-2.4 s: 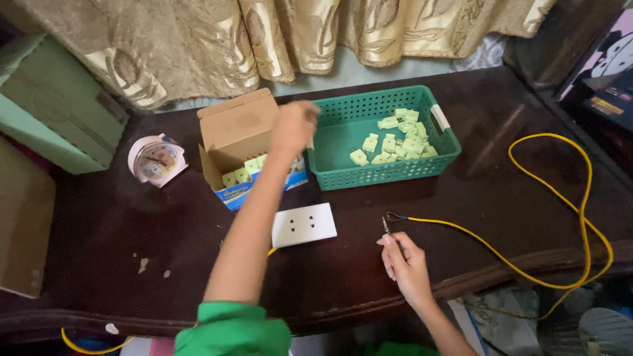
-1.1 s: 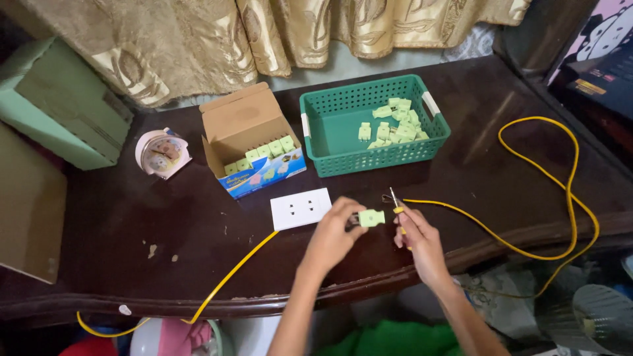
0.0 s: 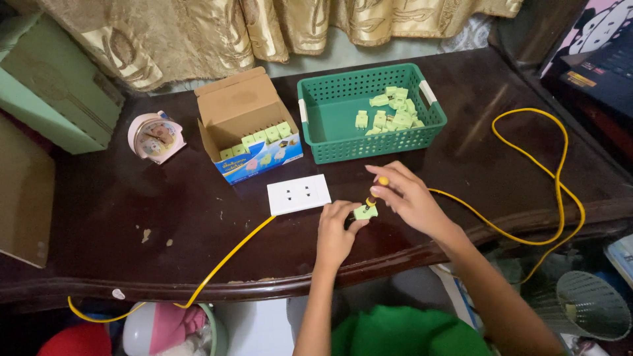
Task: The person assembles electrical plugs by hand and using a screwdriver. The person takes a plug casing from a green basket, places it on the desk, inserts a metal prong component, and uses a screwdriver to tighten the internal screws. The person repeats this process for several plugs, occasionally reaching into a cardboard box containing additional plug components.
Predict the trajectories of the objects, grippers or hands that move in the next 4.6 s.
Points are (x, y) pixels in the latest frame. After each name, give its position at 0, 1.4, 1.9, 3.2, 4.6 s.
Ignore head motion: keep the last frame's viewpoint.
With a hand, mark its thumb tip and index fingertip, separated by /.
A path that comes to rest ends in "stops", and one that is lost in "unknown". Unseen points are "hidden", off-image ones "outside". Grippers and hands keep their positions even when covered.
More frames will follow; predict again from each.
right hand: (375, 189)/(370, 170) (369, 186)/(365, 186) (373, 184)/(373, 181) (373, 183)/(360, 181) (386, 182)/(371, 170)

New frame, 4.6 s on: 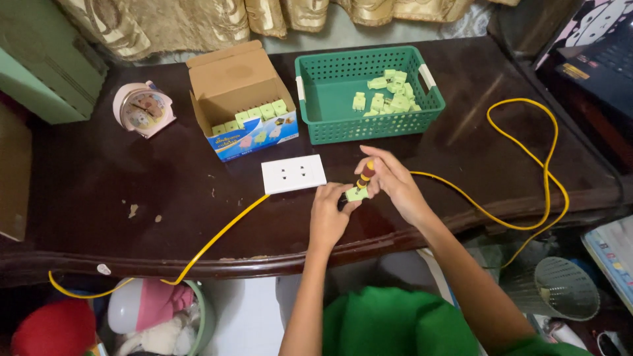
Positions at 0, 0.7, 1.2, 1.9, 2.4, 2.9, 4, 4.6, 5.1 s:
yellow and maroon screwdriver: (366, 175) (364, 178) (361, 182) (367, 177) (367, 177) (365, 178) (364, 177) (378, 170) (372, 177)
left hand: (358, 203)/(351, 188) (360, 203)/(351, 188) (359, 202)/(351, 188) (358, 202)/(350, 187) (358, 202)/(350, 187) (358, 202)/(351, 187) (357, 201)/(350, 184) (358, 203)/(349, 179) (357, 205)/(342, 171)
right hand: (376, 162)/(361, 150) (366, 168)/(364, 166) (368, 166)/(362, 166) (381, 155)/(362, 152) (380, 158)/(365, 157) (375, 158)/(366, 153) (375, 160)/(363, 161) (389, 153)/(378, 151) (380, 159)/(371, 159)

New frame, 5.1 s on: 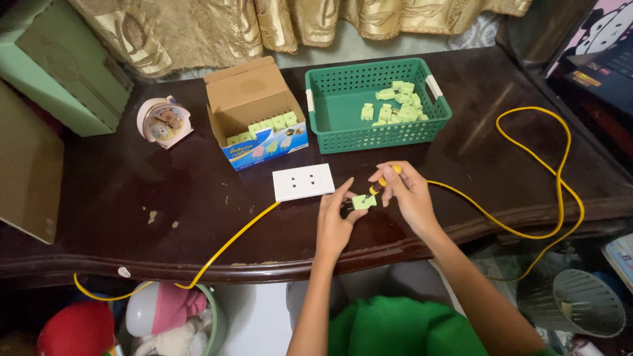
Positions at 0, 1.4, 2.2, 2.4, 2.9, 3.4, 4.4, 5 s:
yellow and maroon screwdriver: (380, 185) (384, 183) (381, 183) (381, 184) (380, 185) (396, 177) (374, 195) (373, 197)
light green plug body: (364, 202) (366, 215) (363, 211) (361, 206) (363, 205) (357, 203) stops
left hand: (365, 213)/(351, 180) (369, 227)/(359, 208) (367, 222)/(355, 214) (366, 215)/(355, 205) (372, 206)/(358, 193) (343, 207)/(339, 201) (346, 192)/(344, 186) (347, 196)/(345, 186)
right hand: (387, 167)/(378, 167) (404, 167)/(391, 167) (400, 173)/(389, 172) (400, 173)/(389, 171) (400, 174)/(389, 173) (393, 192)/(403, 175) (369, 195)/(368, 195) (365, 201)/(369, 193)

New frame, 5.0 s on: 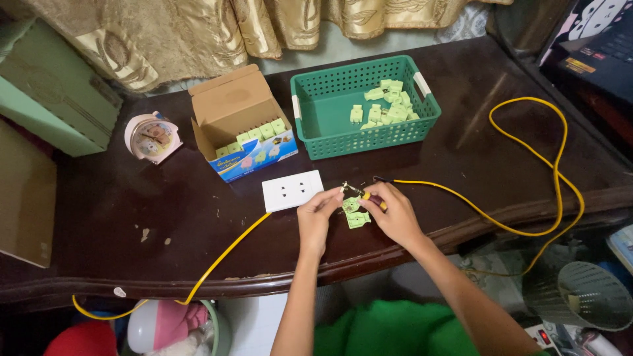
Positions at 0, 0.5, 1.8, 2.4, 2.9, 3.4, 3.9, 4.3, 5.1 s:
left hand: (342, 197)/(340, 187) (343, 200)/(339, 190) (337, 202)/(337, 197) (339, 204)/(339, 196) (340, 204)/(340, 198) (341, 205)/(340, 196) (345, 205)/(344, 197) stops

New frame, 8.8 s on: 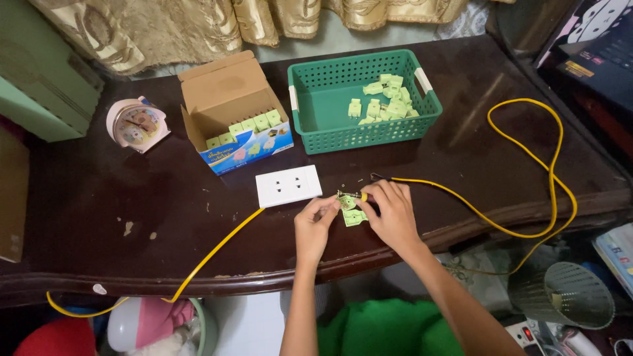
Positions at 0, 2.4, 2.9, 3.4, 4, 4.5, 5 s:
small metal plug prong: (338, 195) (312, 206) (312, 206) (312, 206) (328, 196) (341, 188) (337, 186)
right hand: (358, 202)/(362, 194) (360, 199)/(368, 195) (357, 193)/(363, 189) (362, 189)/(369, 184) (362, 191)/(371, 184) (361, 191)/(363, 189) (356, 199)/(355, 193)

